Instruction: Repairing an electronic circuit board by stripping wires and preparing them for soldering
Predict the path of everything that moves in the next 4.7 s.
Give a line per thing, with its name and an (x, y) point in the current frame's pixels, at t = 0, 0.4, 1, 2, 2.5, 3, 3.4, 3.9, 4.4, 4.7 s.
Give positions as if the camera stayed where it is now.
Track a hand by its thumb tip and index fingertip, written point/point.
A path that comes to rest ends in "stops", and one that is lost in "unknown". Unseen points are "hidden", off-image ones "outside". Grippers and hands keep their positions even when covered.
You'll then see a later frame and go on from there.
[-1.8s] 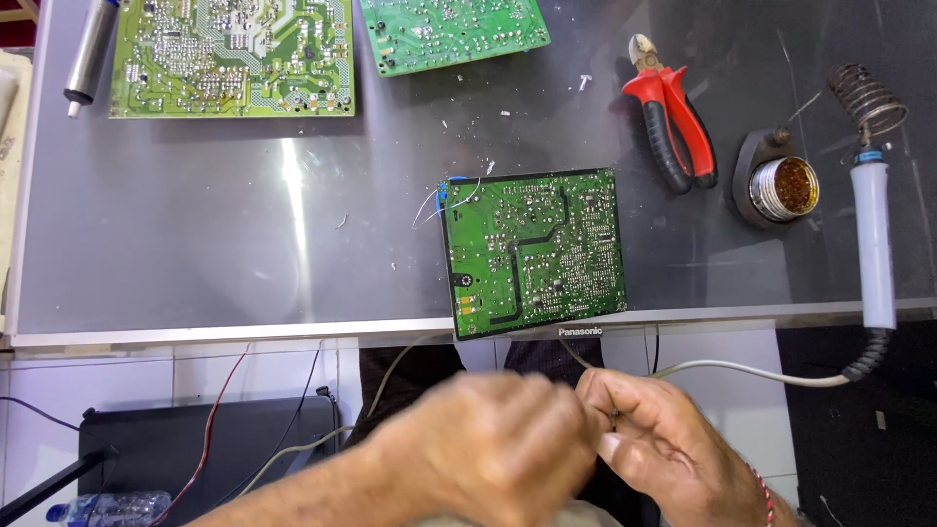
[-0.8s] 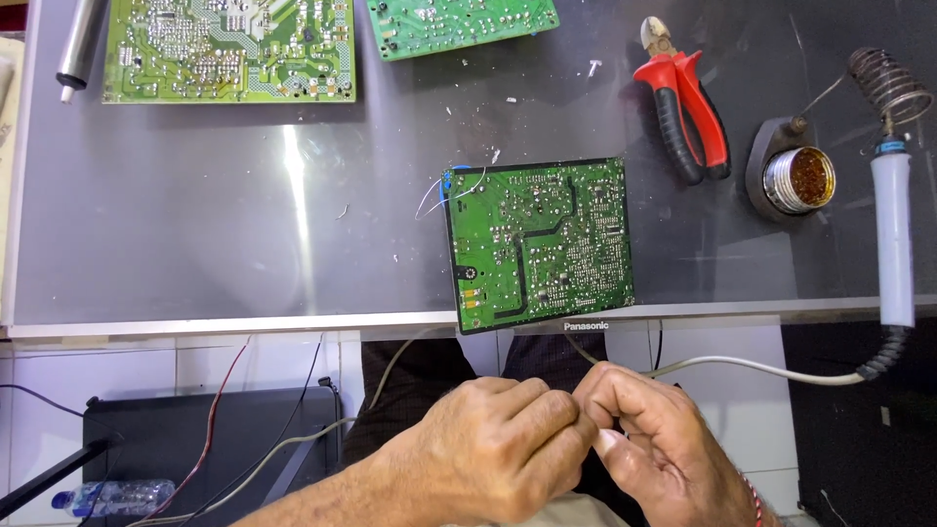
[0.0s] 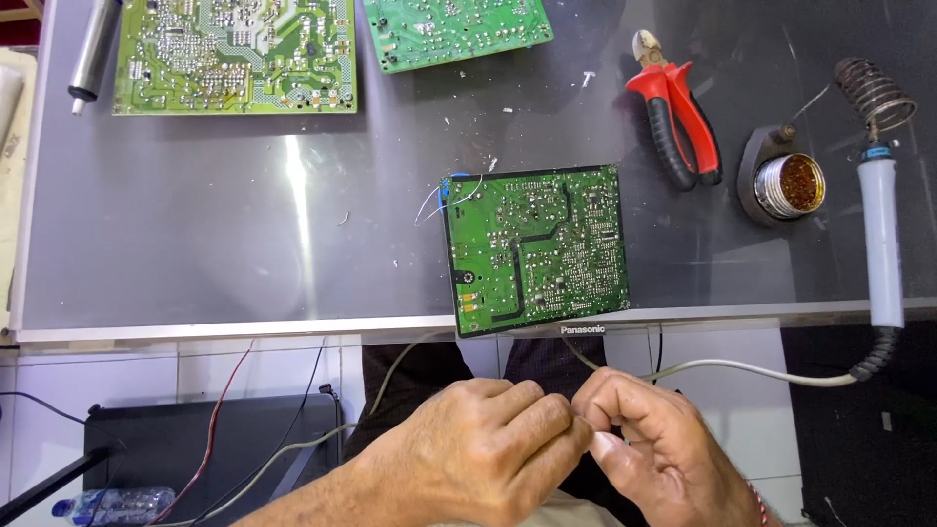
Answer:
short thin wire piece: hidden hidden (591, 437) (596, 421) (604, 398) (611, 377) (611, 374) (623, 357) hidden hidden
left hand: (574, 431)/(576, 426) (571, 424)/(556, 435) (576, 441)/(576, 447) (584, 424)/(589, 417) (591, 414)/(598, 412) (602, 382)/(606, 378) (605, 378)/(609, 380) (611, 358)/(623, 359) (568, 323)/(568, 303) (438, 238)/(438, 230)
right hand: (592, 436)/(604, 450) (596, 435)/(591, 433) (616, 435)/(613, 441) (602, 420)/(599, 420) (609, 414)/(605, 420) (601, 394)/(617, 383) (602, 388)/(619, 375) (632, 359)/(634, 357) (630, 275)/(632, 283) (594, 219)/(597, 223)

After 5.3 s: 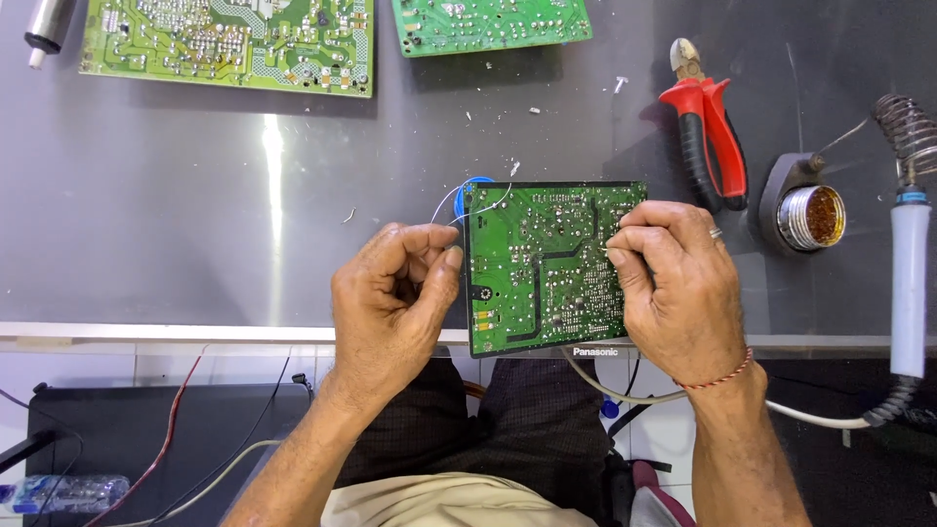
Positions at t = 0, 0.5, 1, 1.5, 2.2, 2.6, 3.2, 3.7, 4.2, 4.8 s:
short thin wire piece: hidden (607, 250) (600, 248) (598, 250) (606, 256) (606, 255) (604, 255) (622, 321) (648, 412) (646, 398)
left hand: (453, 254)/(455, 240) (455, 255)/(457, 241) (477, 265)/(466, 241) (479, 269)/(465, 237) (480, 267)/(464, 234) (477, 269)/(464, 234) (477, 269)/(463, 234) (477, 267)/(464, 236) (651, 433)/(649, 410) (642, 389)/(620, 419)
right hand: (615, 242)/(616, 244) (613, 244)/(616, 248) (603, 240)/(611, 251) (604, 244)/(613, 252) (606, 251)/(616, 249) (612, 250)/(617, 253) (615, 253)/(610, 250) (641, 264)/(639, 268) (661, 418)/(648, 411) (665, 421)/(656, 409)

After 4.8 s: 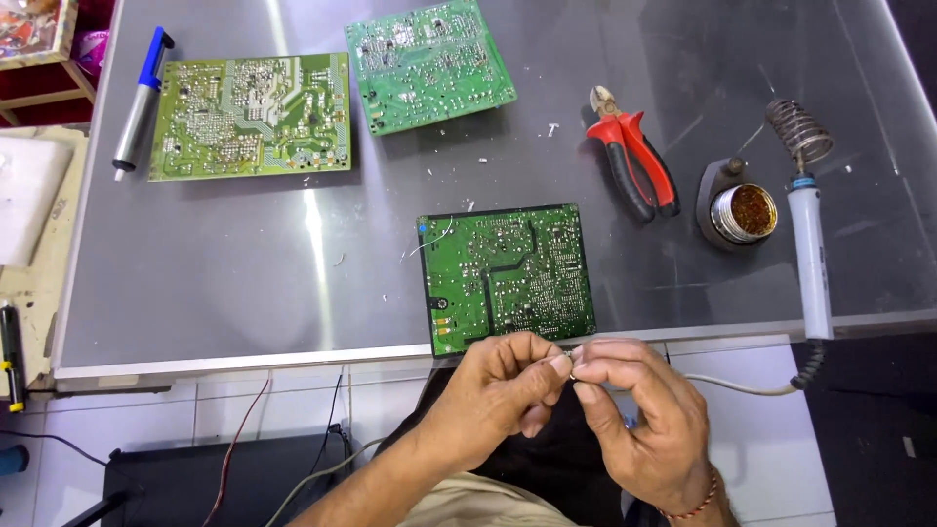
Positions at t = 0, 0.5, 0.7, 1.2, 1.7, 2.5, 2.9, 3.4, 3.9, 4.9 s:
short thin wire piece: (571, 367) (572, 364) (573, 356) (582, 310) (550, 266) (544, 289) (540, 303) (541, 308) stops
left hand: (567, 360)/(555, 389) (571, 358)/(561, 378) (573, 352)/(559, 376) (575, 310)/(577, 324) (538, 263)/(548, 287) (540, 288)/(543, 310) (535, 303)/(534, 323) (538, 310)/(535, 328) (543, 308)/(545, 326) (547, 306)/(544, 321)
right hand: (584, 383)/(580, 375) (579, 370)/(579, 366) (578, 366)/(581, 363) (588, 316)/(588, 315) (556, 271)/(561, 268) (553, 298)/(551, 289) (547, 313)/(548, 306) (547, 319)/(546, 309) (551, 316)/(551, 309) (552, 302)/(551, 303)

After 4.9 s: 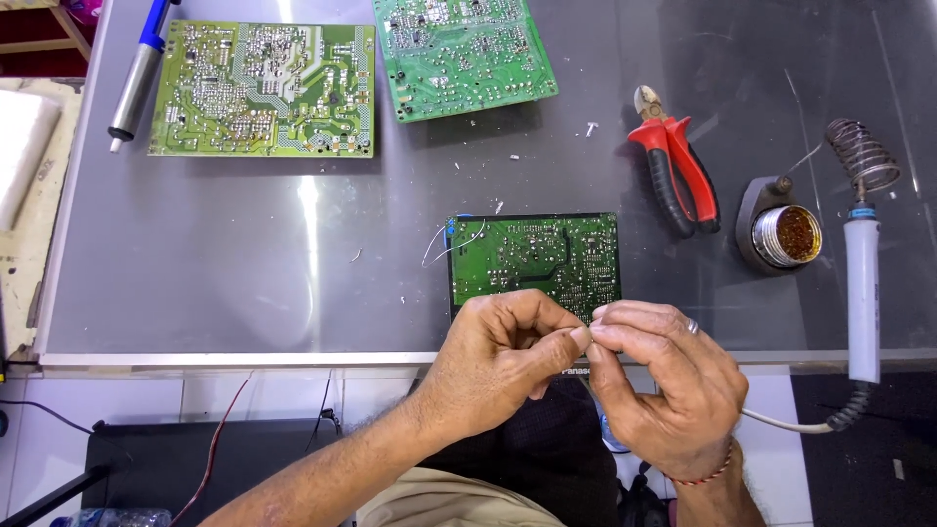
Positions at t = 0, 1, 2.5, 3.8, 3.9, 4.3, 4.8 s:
short thin wire piece: (589, 334) (574, 356) (561, 370) (561, 369) (565, 372) (565, 379) (556, 384)
left hand: (588, 335)/(582, 350) (562, 356)/(563, 357) (553, 374)/(556, 368) (556, 379)/(552, 388) (557, 384)/(557, 387) (552, 391)/(559, 393) (547, 395)/(547, 399)
right hand: (594, 330)/(594, 332) (578, 361)/(582, 362) (575, 379)/(573, 378) (564, 361)/(565, 367) (566, 364)/(568, 370) (568, 371)/(571, 377) (556, 383)/(562, 387)

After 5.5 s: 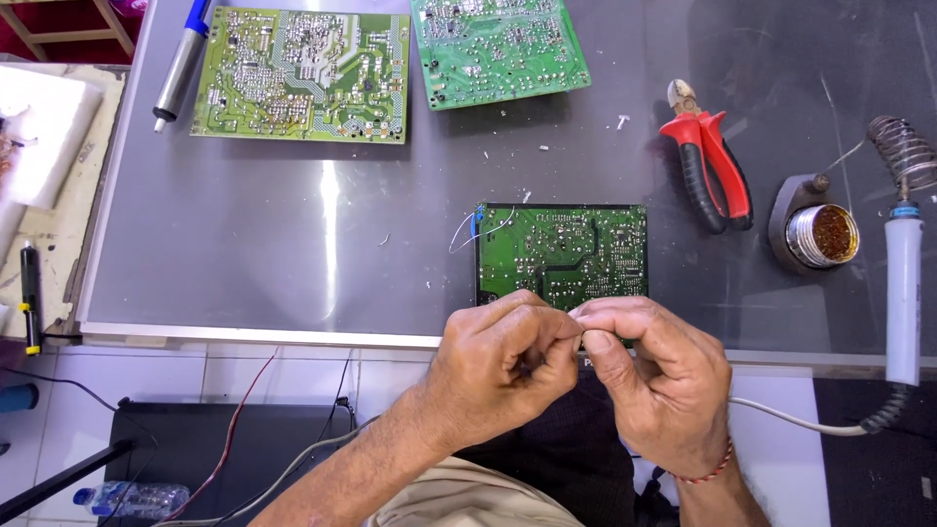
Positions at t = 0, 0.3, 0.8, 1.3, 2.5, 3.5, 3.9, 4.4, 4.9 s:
short thin wire piece: (581, 331) (584, 328) (580, 315) (590, 306) (593, 325) (610, 341) (611, 359) stops
left hand: (569, 330)/(568, 336) (564, 333)/(572, 338) (560, 320)/(565, 321) (580, 310)/(562, 321) (583, 319)/(582, 340) (606, 340)/(603, 357) (603, 361)/(611, 362) (597, 369)/(606, 374) (599, 374)/(602, 368)
right hand: (591, 335)/(584, 328) (597, 332)/(584, 330) (599, 316)/(589, 316) (607, 306)/(600, 304) (601, 334)/(601, 318) (611, 356)/(612, 337) (618, 362)/(619, 351) (612, 361)/(609, 356) (616, 365)/(615, 358)

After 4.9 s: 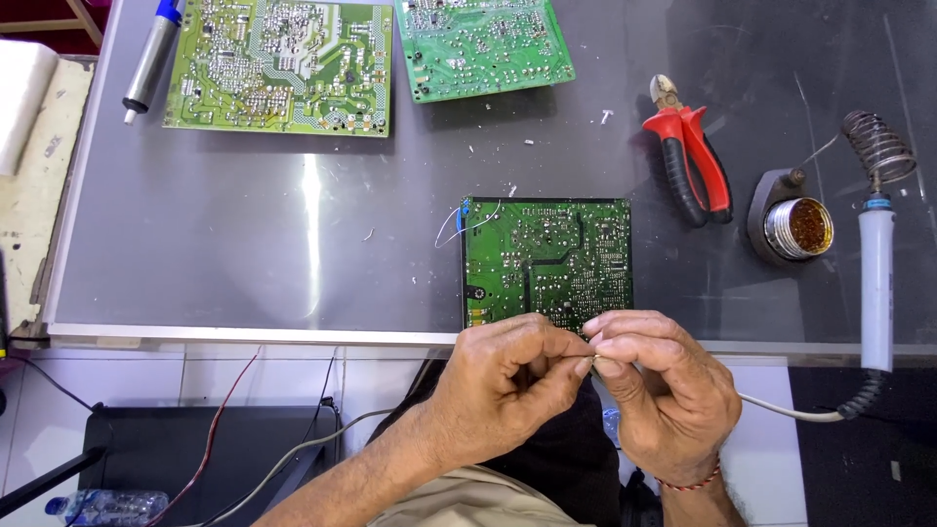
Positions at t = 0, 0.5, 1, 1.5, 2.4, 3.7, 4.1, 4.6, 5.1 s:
short thin wire piece: (594, 357) (594, 359) (587, 365) (591, 354) (572, 337) (590, 297) (600, 313) (598, 324) (586, 328)
left hand: (585, 365)/(588, 359) (584, 364)/(583, 371) (578, 370)/(575, 376) (572, 361)/(567, 367) (570, 347)/(561, 342) (583, 317)/(590, 298) (594, 319)/(605, 310) (594, 337)/(605, 326) (580, 334)/(591, 328)
right hand: (602, 356)/(601, 350) (599, 363)/(599, 356) (591, 370)/(592, 366) (590, 356)/(606, 347) (588, 344)/(577, 335) (608, 296)/(598, 289) (612, 328)/(608, 314) (612, 329)/(612, 317) (595, 329)/(599, 324)

